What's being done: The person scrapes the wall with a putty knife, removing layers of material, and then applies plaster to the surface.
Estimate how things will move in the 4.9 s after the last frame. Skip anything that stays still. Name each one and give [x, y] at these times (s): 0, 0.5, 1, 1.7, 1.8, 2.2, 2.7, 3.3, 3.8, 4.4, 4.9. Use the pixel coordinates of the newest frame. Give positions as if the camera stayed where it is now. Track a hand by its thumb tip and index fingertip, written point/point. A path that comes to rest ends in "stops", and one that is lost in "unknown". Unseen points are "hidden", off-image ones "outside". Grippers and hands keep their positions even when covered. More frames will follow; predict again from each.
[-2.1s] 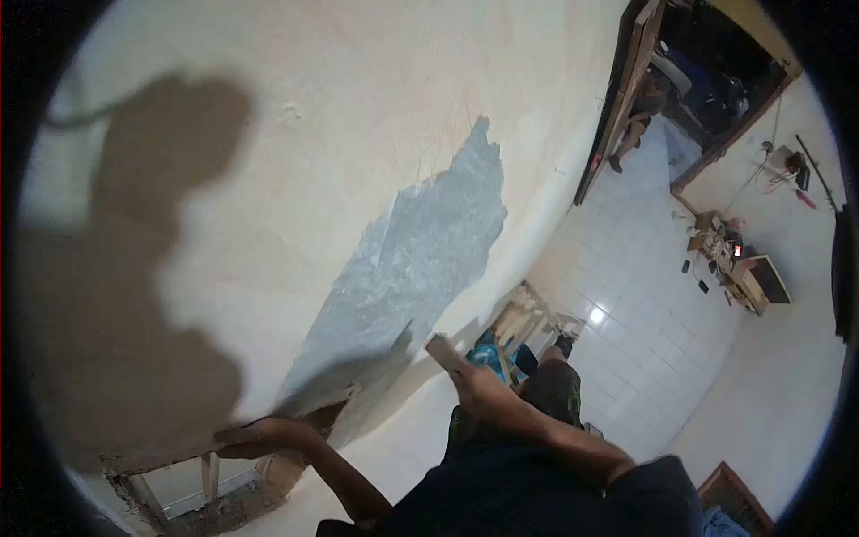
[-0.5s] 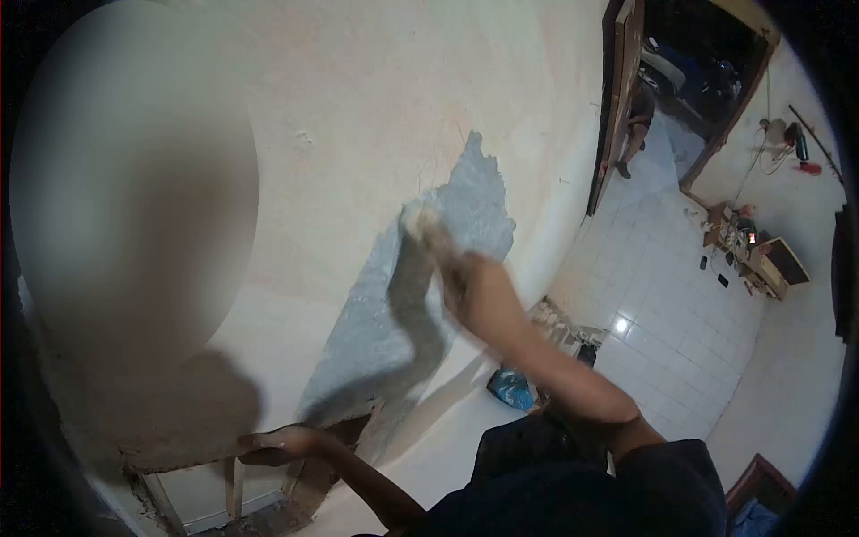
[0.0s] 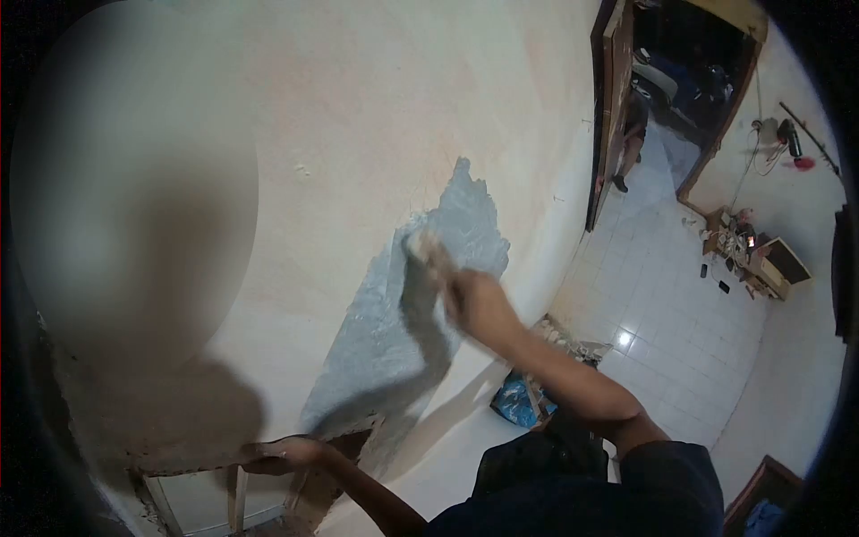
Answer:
metal putty knife: [435, 259] [449, 220] [442, 229] [443, 240] [440, 232] [408, 337] [503, 308] [499, 315] [489, 285] [473, 240] [444, 259]
right hand: [429, 291]/[420, 261] [444, 263]/[452, 260] [447, 246]/[442, 215] [438, 266]/[427, 230] [443, 257]/[437, 223] [420, 363]/[402, 323] [495, 328]/[494, 310] [509, 333]/[511, 335] unknown

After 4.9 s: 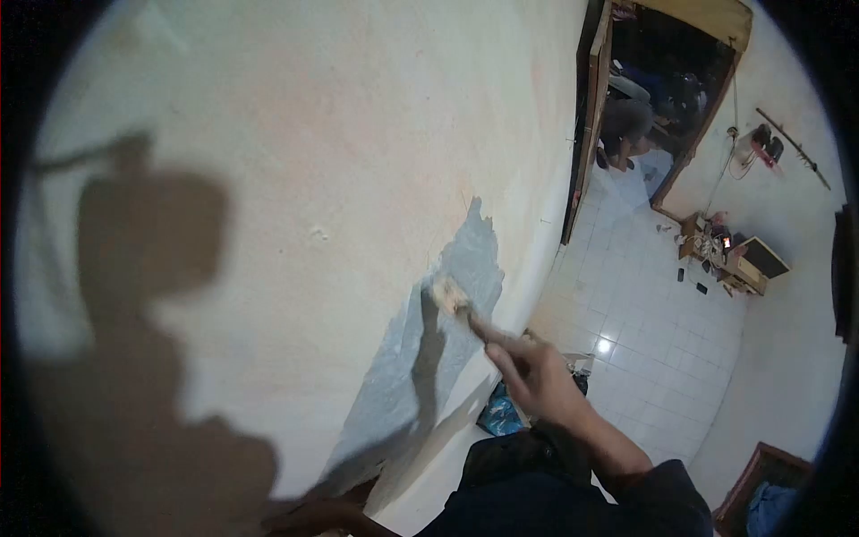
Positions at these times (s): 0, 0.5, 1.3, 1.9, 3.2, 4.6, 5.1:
metal putty knife: [463, 310] [455, 308] [477, 335] [459, 300] [471, 329] [496, 269] [520, 282]
left hand: [259, 527]/[248, 518] [261, 525]/[256, 512] [265, 505]/[261, 510] [275, 493]/[262, 500] [255, 498]/[240, 505] stops
right hand: [491, 345]/[481, 313] [481, 352]/[474, 320] [497, 373]/[494, 340] [471, 359]/[468, 322] [489, 369]/[483, 327] [509, 310]/[501, 281] [524, 318]/[523, 289]

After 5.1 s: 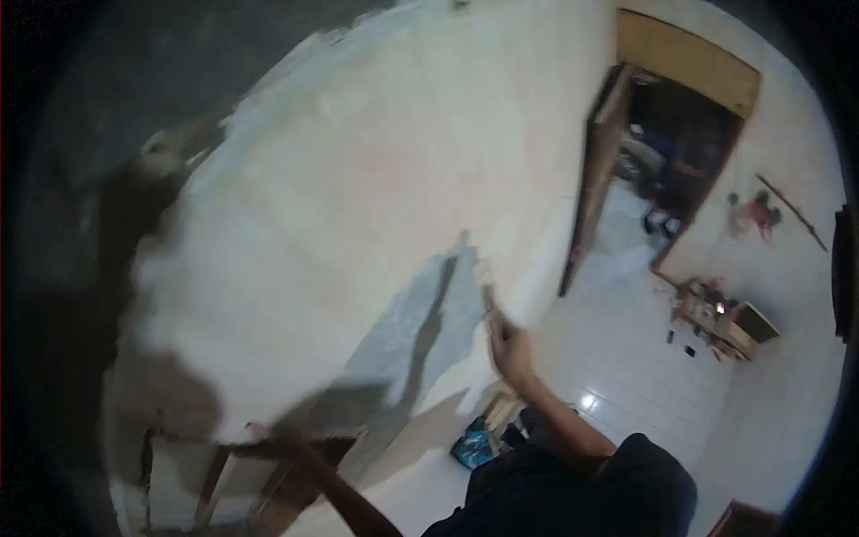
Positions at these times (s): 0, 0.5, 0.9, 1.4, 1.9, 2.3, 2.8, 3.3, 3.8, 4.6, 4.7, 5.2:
metal putty knife: [489, 293] [461, 354] [472, 333] [466, 357] [450, 301] [449, 289] [463, 316] [461, 273] [484, 288] [493, 280] [475, 318] [482, 343]
right hand: [487, 319]/[490, 298] [465, 375]/[471, 346] [475, 356]/[483, 342] [472, 379]/[476, 355] [462, 328]/[457, 300] [459, 317]/[455, 291] [476, 329]/[475, 305] [470, 306]/[468, 281] [483, 316]/[482, 287] [494, 303]/[493, 283] [481, 329]/[479, 307] [482, 355]/[481, 335]

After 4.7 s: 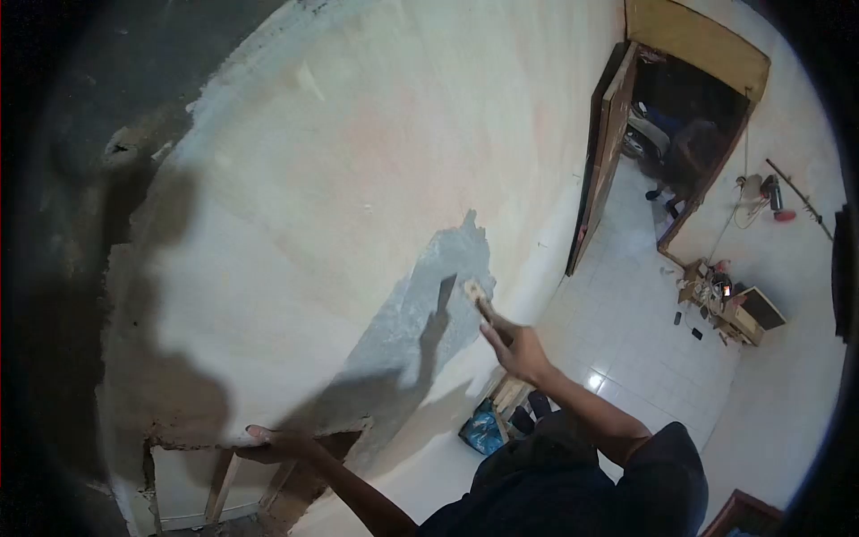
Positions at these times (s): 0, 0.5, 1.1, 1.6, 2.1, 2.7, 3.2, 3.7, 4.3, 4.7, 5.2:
metal putty knife: [482, 303] [489, 328] [477, 243] [546, 97] [470, 246] [493, 319] [581, 104] [558, 30] [473, 301] [502, 147] [570, 71]
right hand: [488, 315]/[486, 292] [490, 342]/[488, 320] [488, 273]/[483, 248] [534, 135]/[539, 108] [483, 272]/[481, 257] [496, 322]/[495, 300] [565, 144]/[568, 110] [548, 75]/[543, 80] [477, 314]/[476, 296] [511, 196]/[505, 184] [558, 91]/[556, 81]

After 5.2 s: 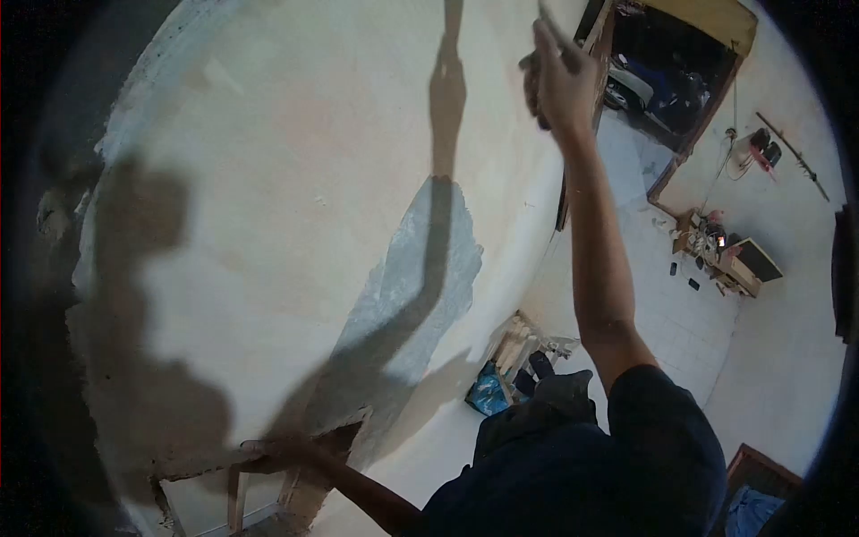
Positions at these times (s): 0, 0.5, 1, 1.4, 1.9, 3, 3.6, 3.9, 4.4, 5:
metal putty knife: [546, 16] [467, 290] [472, 162] [536, 108] [471, 310] [539, 144] [515, 198] [495, 228] [509, 220] [538, 151]
left hand: [241, 442]/[228, 461] [242, 442]/[231, 454] [236, 444]/[232, 450] [236, 444]/[230, 459] [239, 448]/[229, 450] [234, 450]/[229, 467] [233, 451]/[227, 460] [233, 444]/[226, 454] [235, 448]/[235, 444] [236, 445]/[229, 454]
right hand: [534, 39]/[530, 29] [479, 288]/[470, 272] [496, 191]/[491, 186] [532, 121]/[525, 121] [475, 308]/[469, 299] [538, 156]/[531, 165] [518, 204]/[507, 215] [497, 228]/[485, 231] [509, 225]/[504, 217] [533, 166]/[528, 155]

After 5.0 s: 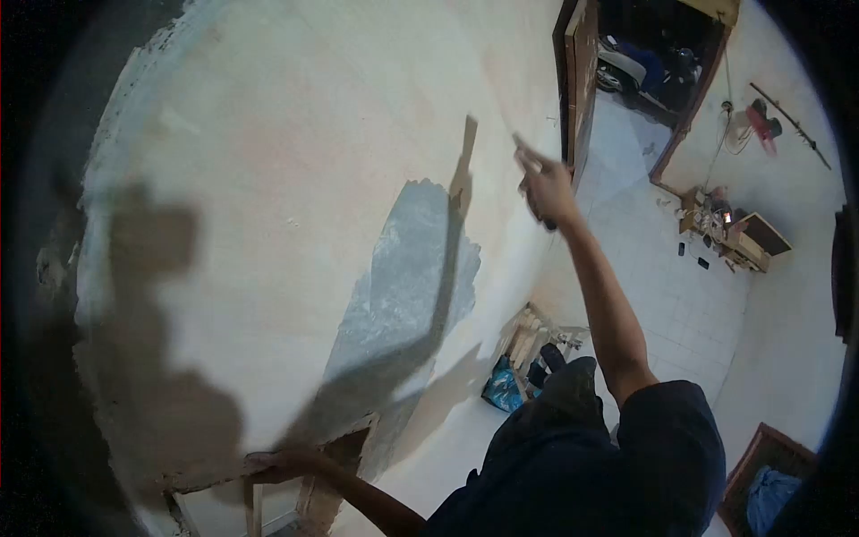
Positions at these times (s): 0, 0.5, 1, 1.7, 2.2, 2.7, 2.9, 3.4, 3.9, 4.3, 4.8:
metal putty knife: [521, 145] [463, 234] [483, 137] [502, 100] [518, 161] [441, 292] [458, 205] [458, 200] [513, 60] [479, 172] [456, 276]
right hand: [516, 161]/[511, 149] [469, 247]/[464, 233] [481, 154]/[480, 139] [497, 127]/[493, 114] [517, 177]/[516, 162] [453, 298]/[447, 282] [467, 225]/[468, 218] [478, 230]/[469, 215] [506, 75]/[504, 69] [480, 188]/[478, 182] [467, 277]/[463, 267]

